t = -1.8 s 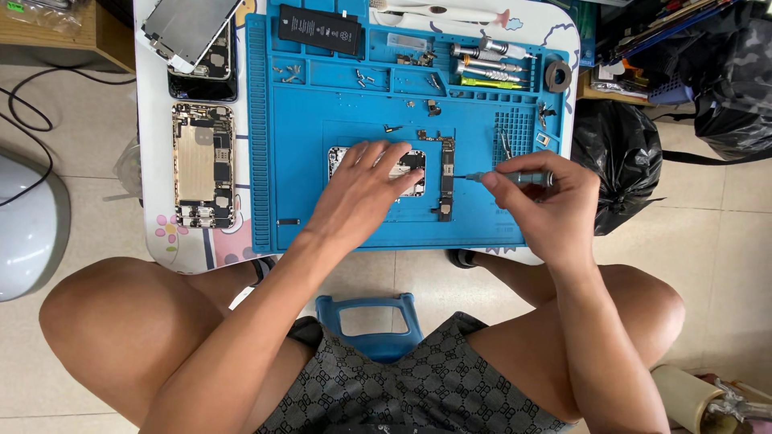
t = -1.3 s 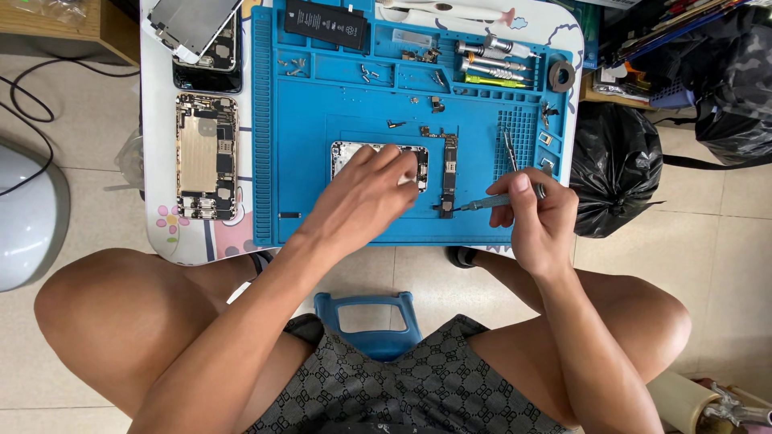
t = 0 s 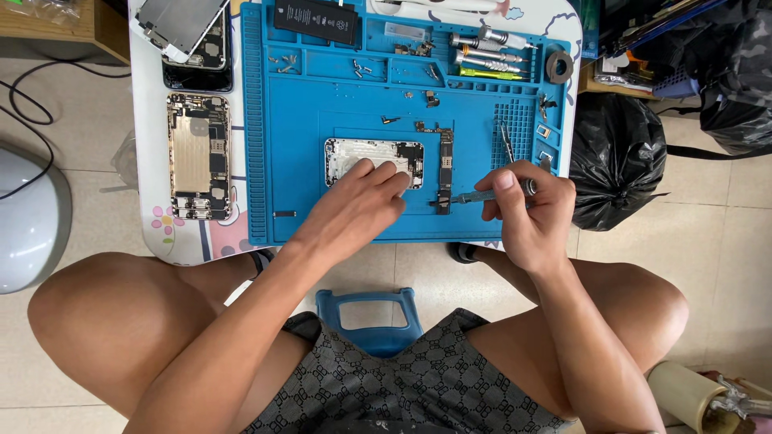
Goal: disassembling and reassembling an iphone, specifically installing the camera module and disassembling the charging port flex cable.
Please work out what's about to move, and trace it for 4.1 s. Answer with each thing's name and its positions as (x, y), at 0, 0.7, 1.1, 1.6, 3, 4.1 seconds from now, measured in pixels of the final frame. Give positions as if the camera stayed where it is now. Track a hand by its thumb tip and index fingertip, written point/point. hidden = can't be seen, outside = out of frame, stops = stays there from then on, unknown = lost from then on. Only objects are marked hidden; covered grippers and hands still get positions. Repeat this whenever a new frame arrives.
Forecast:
teal precision screwdriver: (492, 194) (483, 191) (486, 190) (508, 157) (494, 154) (486, 164)
left hand: (386, 201)/(384, 209) (383, 208)/(387, 215) (390, 214)/(385, 206) (398, 171)/(413, 182) (386, 158)/(413, 130) (412, 175)/(433, 136)
right hand: (501, 171)/(477, 192) (489, 171)/(467, 189) (495, 169)/(471, 188) (544, 141)/(495, 144) (492, 142)/(461, 153) (481, 153)/(455, 163)

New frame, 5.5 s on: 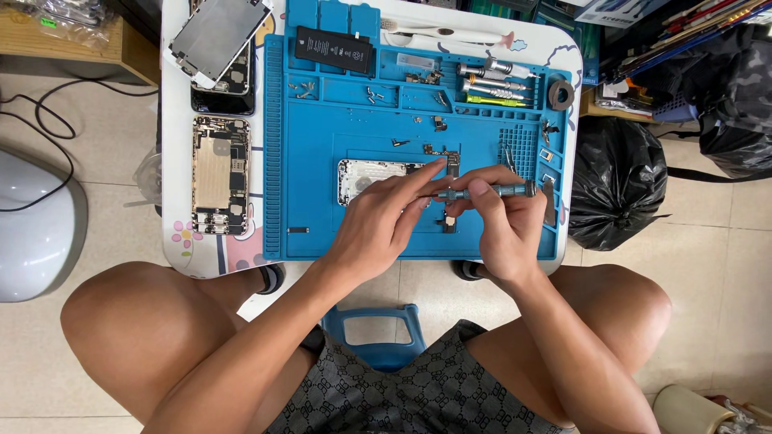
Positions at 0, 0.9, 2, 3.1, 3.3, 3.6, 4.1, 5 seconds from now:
teal precision screwdriver: (485, 192) (492, 178) (456, 175) (443, 181) (436, 177) (448, 179) (445, 178) (442, 180)
left hand: (423, 198)/(444, 157) (413, 208)/(415, 196) (405, 204)/(419, 193) stops
right hand: (477, 180)/(454, 191) (469, 167)/(464, 173) (440, 170)/(456, 168) (440, 182)/(437, 174) (437, 174)/(437, 168) (449, 181)/(455, 173) stops

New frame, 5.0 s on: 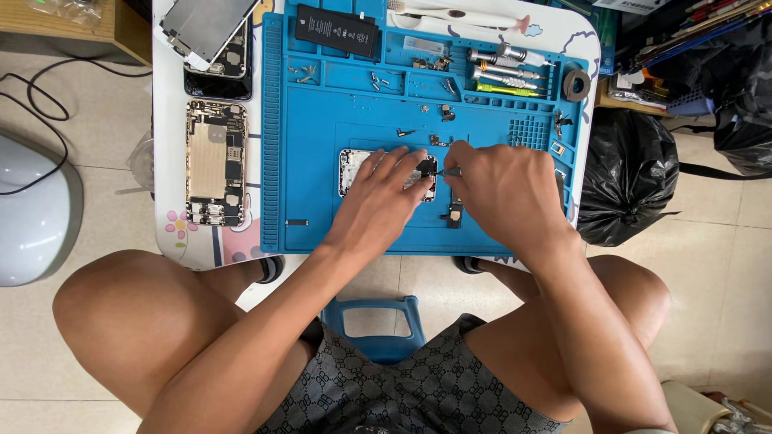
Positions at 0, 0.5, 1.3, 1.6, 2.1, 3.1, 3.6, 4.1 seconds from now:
teal precision screwdriver: (454, 172) (456, 169) (458, 169) (454, 172) (451, 173) (534, 190) (543, 234) (524, 228)
left hand: (415, 197)/(429, 183) (414, 199)/(427, 184) (415, 197)/(427, 184) (414, 198)/(427, 185) (416, 197)/(427, 185) (414, 202)/(428, 179) (412, 199)/(429, 179) (396, 230)/(398, 230)
right hand: (458, 177)/(464, 163) (456, 173)/(469, 163) (459, 172)/(473, 163) (460, 178)/(460, 161) (453, 176)/(458, 168) (507, 184)/(524, 177) (547, 220)/(538, 213) (530, 217)/(502, 213)

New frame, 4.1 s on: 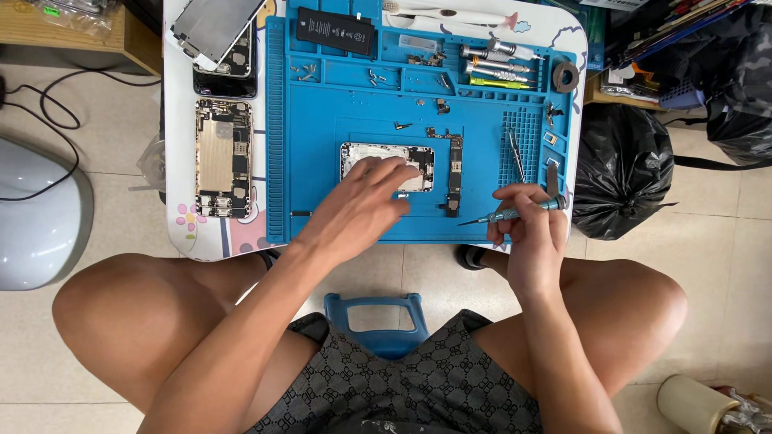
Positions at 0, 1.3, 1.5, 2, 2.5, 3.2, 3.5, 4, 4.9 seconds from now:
teal precision screwdriver: (516, 212) (501, 196) (506, 192) (508, 188) (501, 192) (526, 201) (528, 212) (516, 231) (518, 228)
left hand: (394, 219)/(396, 219) (384, 215)/(398, 206) (388, 213)/(401, 202) (408, 182)/(421, 193) (402, 153)/(407, 180) (447, 190)/(456, 186) (437, 182)/(453, 180) (442, 190)/(459, 190) (442, 188)/(460, 196)
right hand: (521, 201)/(495, 200) (513, 187)/(481, 190) (503, 185)/(484, 187) (518, 178)/(489, 181) (510, 181)/(478, 184) (500, 195)/(506, 190) (500, 204)/(506, 205) (479, 216)/(491, 211) (482, 210)/(484, 209)

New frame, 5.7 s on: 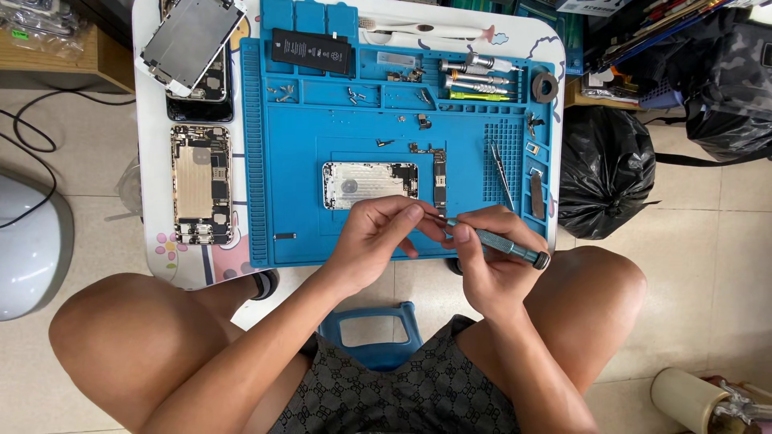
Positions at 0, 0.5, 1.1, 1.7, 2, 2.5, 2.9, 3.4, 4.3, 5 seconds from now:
teal precision screwdriver: (492, 240) (497, 229) (474, 190) (453, 194) (453, 194) (451, 195) (448, 195) (446, 194) (430, 189) (428, 188)
left hand: (423, 210)/(442, 212) (418, 203)/(443, 194) (400, 208)/(401, 192) stops
right hand: (458, 223)/(460, 221) (466, 214)/(463, 212) (445, 181)/(471, 172) (429, 186)/(436, 191) (430, 185)/(436, 191) (428, 186)/(435, 190) (425, 187)/(432, 191) (425, 188)/(433, 191) (419, 188)/(423, 176) (430, 192)/(440, 185)

